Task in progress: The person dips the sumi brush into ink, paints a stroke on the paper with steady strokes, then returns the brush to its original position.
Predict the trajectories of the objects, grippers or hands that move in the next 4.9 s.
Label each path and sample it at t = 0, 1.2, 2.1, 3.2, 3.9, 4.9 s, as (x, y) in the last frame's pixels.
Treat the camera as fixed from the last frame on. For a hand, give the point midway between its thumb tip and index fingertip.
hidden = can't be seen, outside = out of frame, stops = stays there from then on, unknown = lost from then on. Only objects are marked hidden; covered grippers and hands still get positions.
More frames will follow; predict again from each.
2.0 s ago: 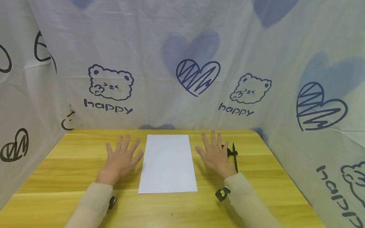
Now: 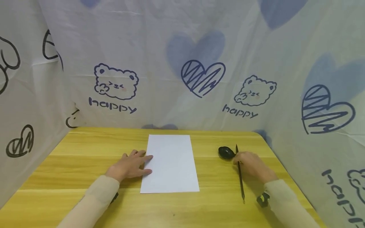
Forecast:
black sumi brush: (240, 174) (232, 159) (236, 127) (242, 129) (245, 130) (247, 130)
right hand: (232, 161) (229, 152) (226, 131) (231, 132) (235, 132) (238, 131)

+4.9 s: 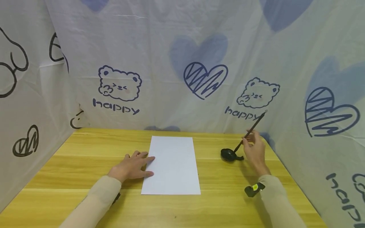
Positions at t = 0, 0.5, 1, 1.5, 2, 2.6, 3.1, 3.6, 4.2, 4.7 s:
black sumi brush: (250, 132) (249, 132) (247, 132) (247, 132) (242, 130) (226, 131) (209, 129) (197, 131) (186, 131) (179, 132)
right hand: (241, 133) (241, 133) (239, 134) (239, 133) (233, 131) (218, 132) (203, 131) (191, 133) (181, 133) (175, 134)

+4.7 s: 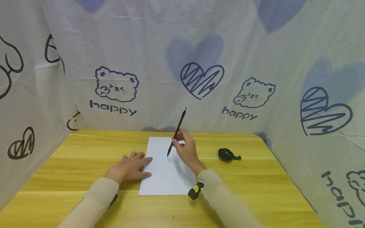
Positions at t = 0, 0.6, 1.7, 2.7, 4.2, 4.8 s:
black sumi brush: (177, 132) (170, 134) (167, 137) (169, 137) (174, 137) (177, 136)
right hand: (172, 135) (166, 135) (164, 139) (165, 140) (170, 139) (173, 139)

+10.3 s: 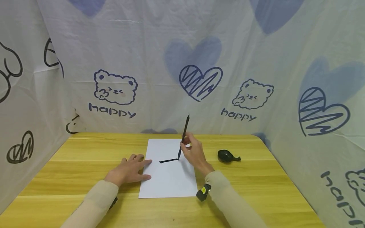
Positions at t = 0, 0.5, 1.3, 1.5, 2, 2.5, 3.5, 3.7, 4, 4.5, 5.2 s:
black sumi brush: (184, 137) (181, 137) (192, 129) (197, 128) (214, 127) (227, 137) (236, 162) (237, 165) (238, 168) (237, 172) (239, 173)
right hand: (180, 139) (178, 139) (186, 132) (191, 131) (206, 132) (220, 141) (231, 156) (232, 158) (231, 161) (231, 164) (232, 166)

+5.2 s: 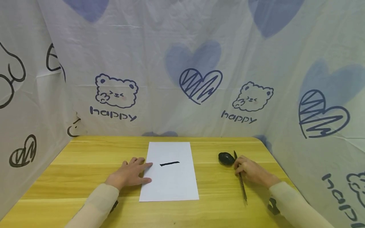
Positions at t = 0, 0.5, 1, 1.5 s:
right hand: (233, 169) (234, 168) (222, 157) unknown

